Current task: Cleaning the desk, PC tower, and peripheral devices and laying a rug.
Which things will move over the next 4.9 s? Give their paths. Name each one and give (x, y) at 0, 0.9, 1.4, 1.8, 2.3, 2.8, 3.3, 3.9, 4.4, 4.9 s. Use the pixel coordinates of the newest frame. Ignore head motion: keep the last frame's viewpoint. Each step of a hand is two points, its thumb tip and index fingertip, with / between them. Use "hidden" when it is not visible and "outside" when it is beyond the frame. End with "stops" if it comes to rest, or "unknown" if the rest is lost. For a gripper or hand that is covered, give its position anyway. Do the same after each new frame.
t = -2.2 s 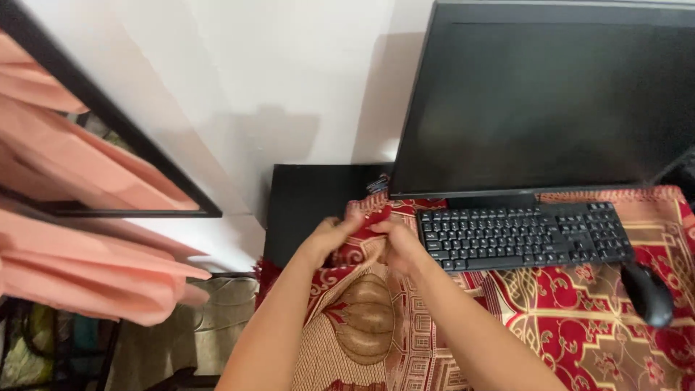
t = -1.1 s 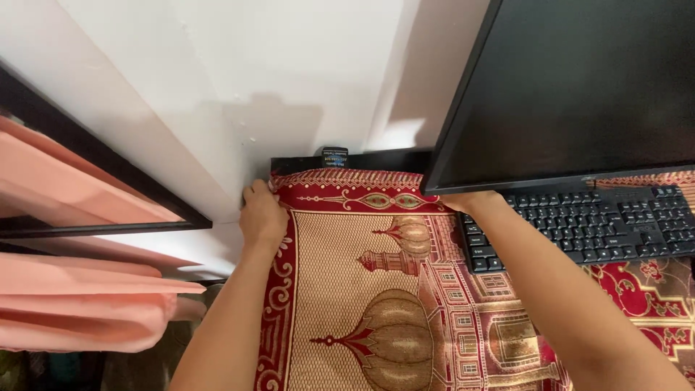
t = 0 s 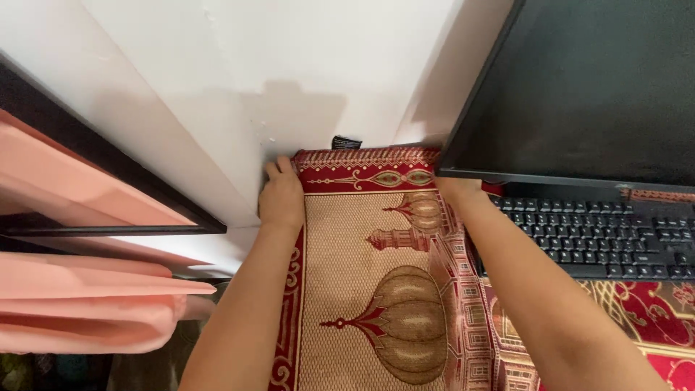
red and gold patterned rug: (456, 288) (514, 314) (517, 327) (467, 310) (465, 308) (465, 308) (465, 308) (465, 308) (478, 306) (482, 302)
black keyboard: (597, 239) (597, 239) (597, 239) (597, 239) (597, 239) (585, 230) (518, 244) (511, 255) stops
left hand: (291, 179)/(284, 168) (270, 289)/(261, 297) (476, 382)/(465, 336) outside/(443, 347) (471, 272)/(428, 247) (468, 207)/(433, 203) (426, 223)/(400, 225) (455, 189)/(441, 184) (461, 171)/(437, 176) (479, 178)/(450, 183)
right hand: (440, 159)/(451, 137) (405, 307)/(415, 274) outside/(514, 352) outside/(639, 385) outside outside (657, 235)/(638, 242) (615, 191)/(615, 173) (577, 176)/(566, 166) (569, 173)/(563, 165)

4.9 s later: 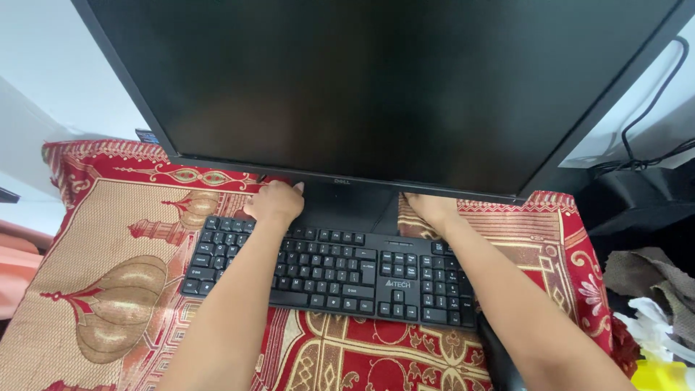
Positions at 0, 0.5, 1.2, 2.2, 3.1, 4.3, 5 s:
red and gold patterned rug: (315, 326) (324, 333) (335, 325) (336, 326) (309, 341) (297, 331) (260, 330)
black Dell monitor: (364, 92) (355, 89) (352, 91) (347, 96) (364, 115) stops
left hand: (301, 186)/(280, 191) (337, 172)/(331, 160) (362, 162)/(354, 151) (355, 166)/(348, 157) (307, 209)/(278, 194) (176, 211)/(171, 186) (113, 197)/(134, 212)
right hand: (403, 186)/(406, 179) (403, 185)/(405, 173) (409, 180)/(409, 178) (426, 164)/(428, 150) (416, 236)/(425, 237) (264, 204)/(280, 189) (127, 230)/(167, 196)

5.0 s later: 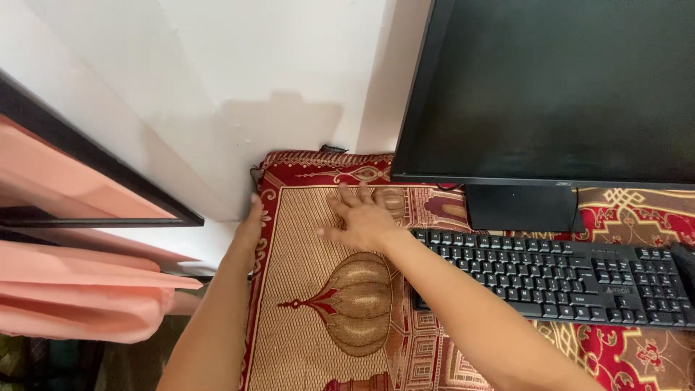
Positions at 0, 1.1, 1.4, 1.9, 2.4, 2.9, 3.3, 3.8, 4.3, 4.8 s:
red and gold patterned rug: (434, 315) (522, 339) (504, 319) (520, 322) (520, 317) (528, 353) (496, 352) (474, 336) (456, 320) (456, 320)
black keyboard: (548, 278) (548, 278) (548, 278) (548, 278) (548, 278) (548, 278) (548, 278) (548, 278) (548, 278) (511, 278)
left hand: (258, 198)/(258, 210) (275, 294)/(247, 290) (366, 337)/(316, 305) (273, 362)/(254, 359) (270, 389)/(272, 389) outside outside outside (422, 335)/(399, 314) (374, 258)/(343, 253)
right hand: (316, 231)/(327, 194) (406, 346)/(404, 294) (454, 383)/(448, 325) outside/(446, 356) outside outside outside outside (634, 356)/(647, 323) (601, 290)/(609, 278)

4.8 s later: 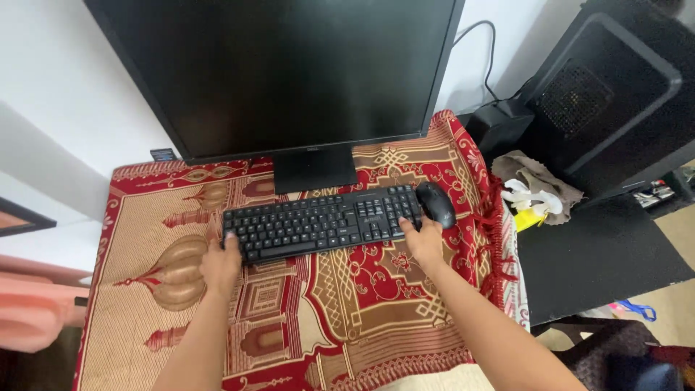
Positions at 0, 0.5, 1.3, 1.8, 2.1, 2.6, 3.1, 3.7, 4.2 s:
red and gold patterned rug: (304, 272) (304, 272) (338, 272) (353, 265) (366, 265) (389, 251) (383, 257) (380, 246) (370, 243)
black keyboard: (324, 223) (306, 224) (327, 212) stops
yellow spray bottle with white trigger: (531, 216) (531, 216) (566, 219) (616, 224) (635, 222) (627, 211) stops
left hand: (231, 236)/(212, 239) (253, 231)/(224, 216) (513, 238)/(491, 225) (539, 241)/(515, 233) (557, 245)/(539, 233) (569, 244)/(549, 228) (586, 283)/(553, 244) (525, 244)/(508, 230) (487, 171)/(472, 165)
right hand: (404, 219)/(420, 211) (423, 218)/(443, 185) (565, 220)/(543, 198) (624, 217)/(609, 196) (646, 220)/(642, 193) (601, 216)/(598, 197) (574, 226)/(570, 210) (552, 211)/(545, 206) (521, 135)/(507, 98)

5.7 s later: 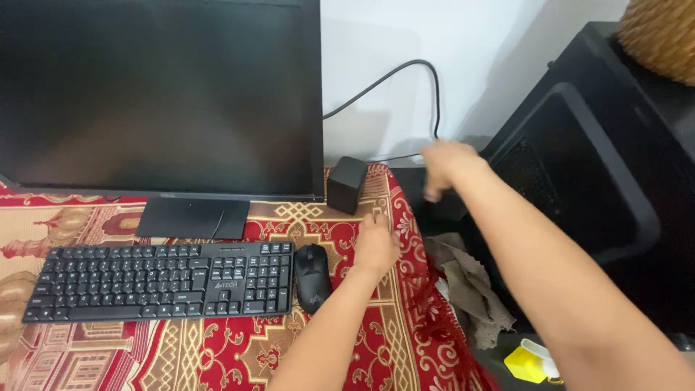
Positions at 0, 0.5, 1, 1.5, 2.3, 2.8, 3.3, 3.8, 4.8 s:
red and gold patterned rug: (228, 331) (228, 331) (228, 331) (228, 331) (225, 330) (234, 320) (229, 341) (219, 349) (199, 352)
small black cube speaker: (443, 204) (427, 164) (377, 194) (367, 190) (376, 185) stops
brown cleaning cloth: (469, 288) (469, 288) (469, 288) (469, 288) (469, 288) (469, 288) (469, 288) (506, 243) (353, 284)
crumpled white tissues: (443, 290) (443, 290) hidden hidden hidden hidden hidden hidden (449, 315)
left hand: (397, 237)/(386, 222) (407, 234)/(401, 230) (360, 205)/(327, 183) (348, 207)/(305, 203) (416, 229)/(392, 220) (426, 264)/(416, 222) (433, 289)/(426, 250) (484, 386)/(464, 312) (405, 318)/(392, 313)
right hand: (435, 201)/(429, 162) (430, 181)/(422, 138) (382, 202)/(378, 162) (362, 199)/(362, 156) (401, 196)/(399, 200) (420, 184)/(423, 185) (458, 275)/(446, 227) (540, 234)/(551, 220) (450, 316)/(453, 289)

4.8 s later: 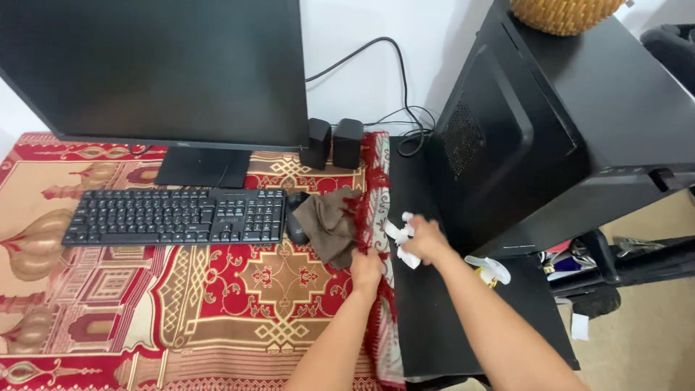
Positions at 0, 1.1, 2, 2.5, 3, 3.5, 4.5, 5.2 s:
red and gold patterned rug: (201, 266) (229, 255) (232, 253) (223, 258) (213, 256) stops
black computer mouse: (294, 217) (294, 217) (294, 217) (294, 217) (294, 217) (294, 217) (305, 196) (333, 195)
brown cleaning cloth: (328, 225) (328, 225) (328, 225) (330, 211) (340, 212) (333, 276) (328, 283) (328, 283)
crumpled white tissues: (404, 239) (338, 180) (338, 180) (338, 180) (338, 180) (338, 180) (321, 177) (365, 145)
left hand: (370, 247)/(362, 247) (410, 250)/(397, 208) (423, 269)/(420, 210) (350, 241)/(343, 213) (327, 248)/(334, 235) (294, 281)/(300, 273) (316, 221)/(314, 189) (336, 179)/(312, 169)
right hand: (405, 241)/(408, 222) (389, 172)/(384, 168) (400, 132)/(409, 136) (374, 210)/(392, 190) (386, 253)/(412, 235) (348, 253)/(353, 254) (325, 187)/(327, 170) (358, 141)/(377, 129)

